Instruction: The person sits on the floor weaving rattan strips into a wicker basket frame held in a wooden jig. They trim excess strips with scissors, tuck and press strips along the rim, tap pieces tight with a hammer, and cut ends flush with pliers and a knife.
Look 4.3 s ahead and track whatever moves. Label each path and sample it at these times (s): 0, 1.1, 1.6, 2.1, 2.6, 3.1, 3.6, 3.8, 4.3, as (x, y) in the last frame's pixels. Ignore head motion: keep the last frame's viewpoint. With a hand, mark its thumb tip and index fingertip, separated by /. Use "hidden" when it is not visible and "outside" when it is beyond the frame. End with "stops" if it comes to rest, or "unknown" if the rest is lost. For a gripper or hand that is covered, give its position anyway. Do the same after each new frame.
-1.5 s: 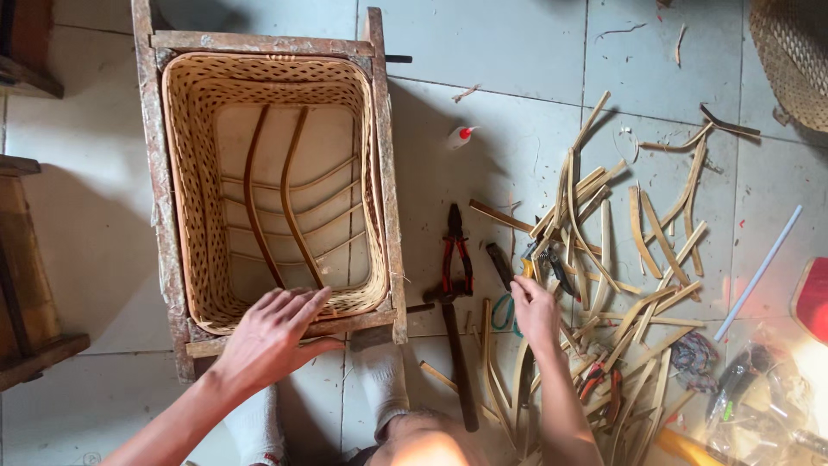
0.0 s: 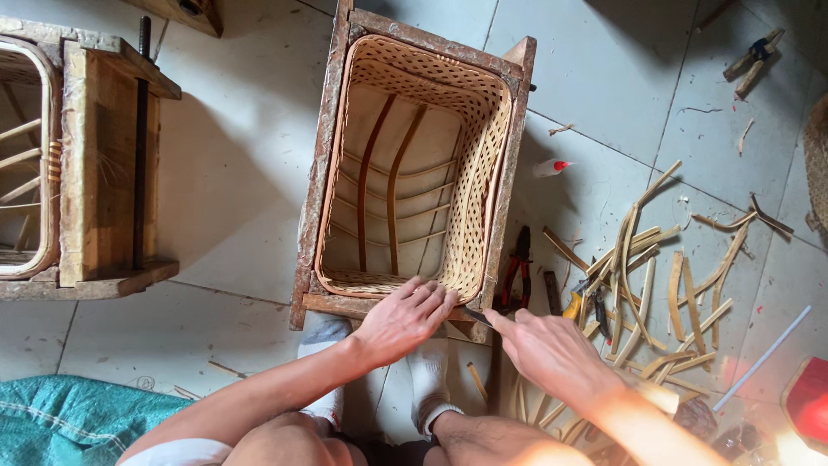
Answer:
knife with long wooden handle: (537, 347) (552, 334) (422, 342) (414, 358) (463, 264) (417, 121) (284, 79) (311, 60) (556, 96)
left hand: (427, 318)/(452, 283) (417, 314)/(431, 289) (321, 272)/(309, 238) (340, 270)/(308, 225) (343, 266)/(317, 220) (347, 262)/(334, 220) (353, 246)/(297, 199) (350, 245)/(310, 201) (373, 182)/(305, 133)
right hand: (510, 336)/(488, 303) (524, 338)/(508, 282) (377, 331)/(366, 296) (371, 342)/(369, 302) (433, 273)/(403, 239) (381, 172)/(366, 155) (304, 134)/(322, 133) (326, 117)/(334, 115) (488, 98)/(472, 77)

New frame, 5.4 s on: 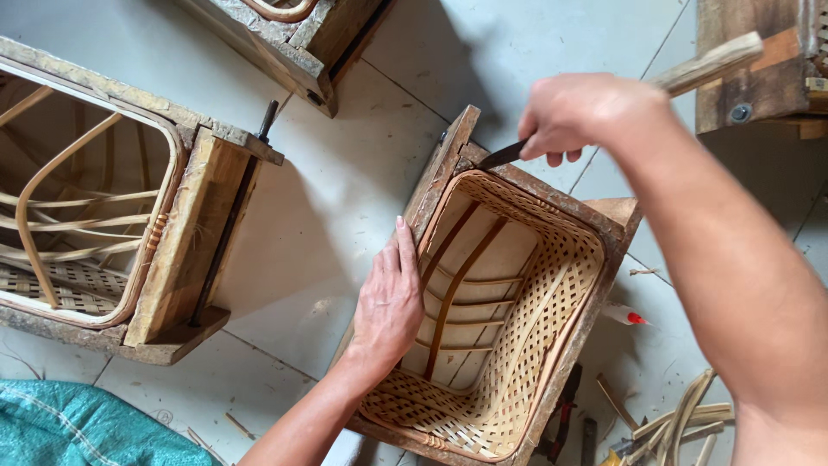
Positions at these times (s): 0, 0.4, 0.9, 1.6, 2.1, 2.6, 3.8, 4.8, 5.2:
knife with long wooden handle: (621, 101) (612, 151) (575, 102) (485, 66) (517, 89) (561, 92) outside outside outside
left hand: (399, 283)/(394, 220) (396, 281)/(395, 220) (413, 275)/(392, 217) (402, 284)/(418, 220) (408, 287)/(428, 223) (426, 285)/(404, 223) (393, 451)/(409, 410) (398, 446)/(414, 407) (332, 405)/(329, 370)
right hand: (527, 155)/(535, 155) (543, 168)/(545, 168) (515, 157)/(520, 158) (471, 115)/(489, 126) (484, 147)/(506, 154) (537, 131)/(522, 138) outside/(537, 464) outside outside

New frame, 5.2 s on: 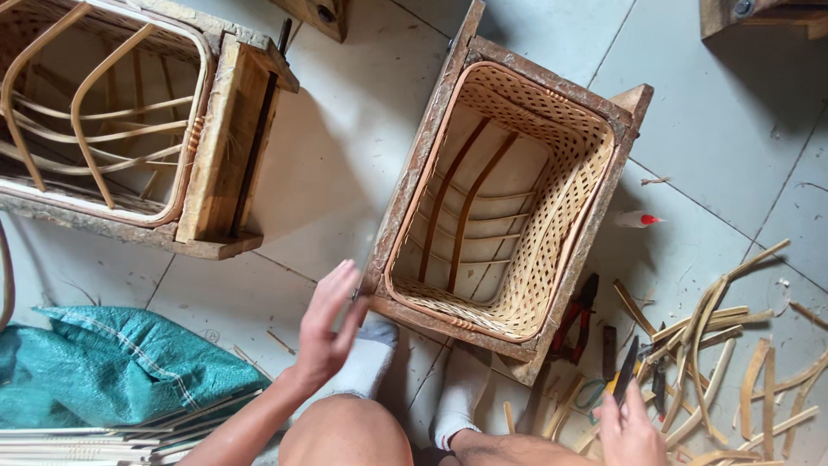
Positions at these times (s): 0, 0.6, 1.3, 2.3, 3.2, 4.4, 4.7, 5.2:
wicker basket in wooden jig: (502, 203) (501, 207) (505, 193) (459, 197) stops
knife with long wooden handle: (618, 408) (579, 409) (619, 362) (559, 411) stops
green-handled scissors: (596, 392) (596, 392) (596, 392) (596, 392) (596, 435) (545, 347) (545, 351) (523, 336)
left hand: (364, 307)/(358, 273) (395, 269)/(375, 215) (427, 316)/(424, 232) (433, 312)/(440, 282) (417, 317)/(432, 283) (424, 310)/(439, 277) stops
right hand: (606, 399)/(625, 370) (548, 390)/(567, 374) (574, 333)/(579, 361) (579, 420)/(586, 428) (578, 433)/(592, 441) (529, 353)/(564, 352) (523, 365)/(561, 354) (503, 347)/(541, 342)

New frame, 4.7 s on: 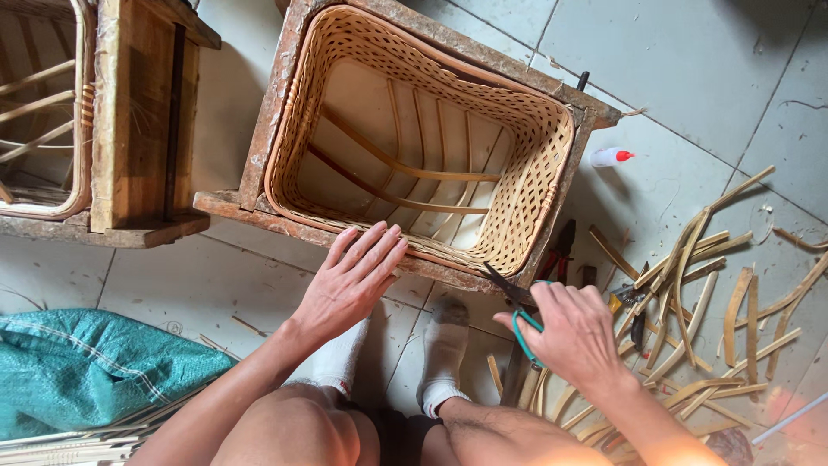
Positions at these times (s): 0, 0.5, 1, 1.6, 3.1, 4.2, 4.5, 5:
green-handled scissors: (520, 306) (498, 292) (474, 271) (466, 268) (426, 249) (621, 86) (618, 96) (542, 308)
left hand: (391, 279)/(401, 239) (394, 276)/(405, 236) (338, 253)/(328, 215) (330, 248)/(329, 215) (305, 243)/(291, 202) (326, 217)/(295, 194) (331, 175)/(250, 166) (380, 63)/(322, 2)
right hand: (500, 322)/(538, 306) (479, 306)/(518, 296) (457, 296)/(495, 270) (448, 283)/(483, 268) (411, 265)/(445, 245) (595, 85)/(613, 88) (595, 99)/(615, 107) (538, 290)/(526, 287)

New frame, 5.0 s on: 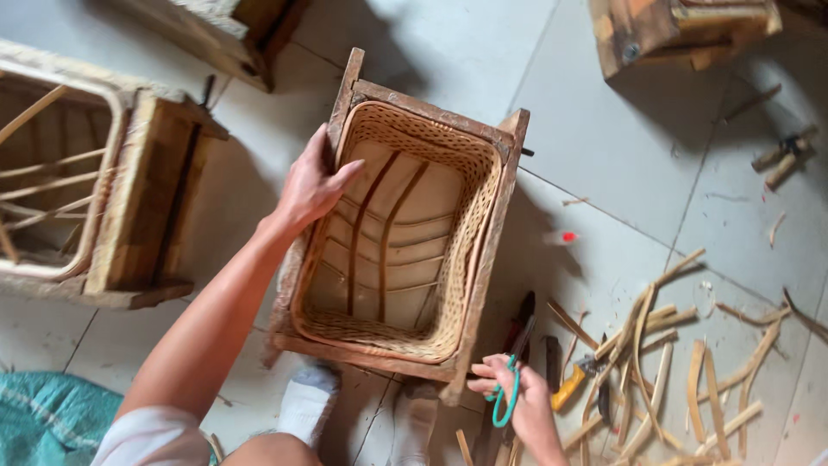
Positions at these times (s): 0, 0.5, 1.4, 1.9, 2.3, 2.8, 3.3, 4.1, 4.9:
wicker basket in wooden jig: (399, 233) (394, 231) (401, 234) (399, 245) (400, 249) (402, 247) (403, 250) (404, 242) (410, 243)
knife with long wooden handle: (497, 422) (497, 422) (601, 384) (604, 168) (593, 160) (600, 120) (608, 115) (570, 240) (539, 293)
green-handled scissors: (508, 378) (573, 385) stops
left hand: (363, 163)/(319, 118) (308, 292)/(280, 244) (400, 385)/(399, 335) (473, 165)/(468, 103) (476, 177)/(461, 121) (475, 176)/(454, 134) (477, 173)/(456, 136) (500, 281)/(471, 243) (514, 300)/(470, 242)
right hand: (502, 359)/(492, 357) (581, 384)/(597, 382) (582, 357)/(577, 356) (548, 170)/(562, 177) (552, 175)/(551, 179) (546, 162)/(560, 174) (539, 161)/(547, 166) (539, 224)/(549, 246) (519, 256)/(526, 276)

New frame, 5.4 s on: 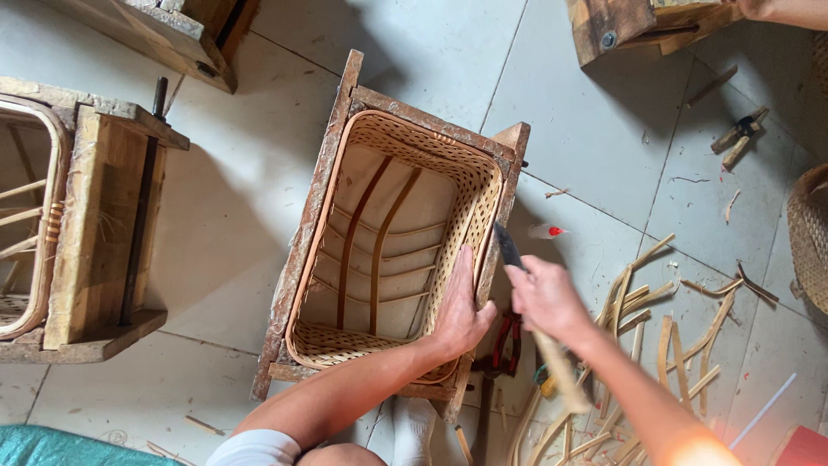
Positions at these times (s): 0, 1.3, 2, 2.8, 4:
knife with long wooden handle: (538, 317) (565, 315) hidden hidden hidden
left hand: (490, 304)/(463, 246) (500, 300)/(465, 239) (305, 328)/(281, 286) (351, 394)/(355, 364) (335, 329)/(277, 278)
right hand: (510, 271)/(508, 283) (546, 268)/(542, 264) (534, 404)/(552, 391) (524, 406)/(542, 385) (411, 346)/(413, 316)

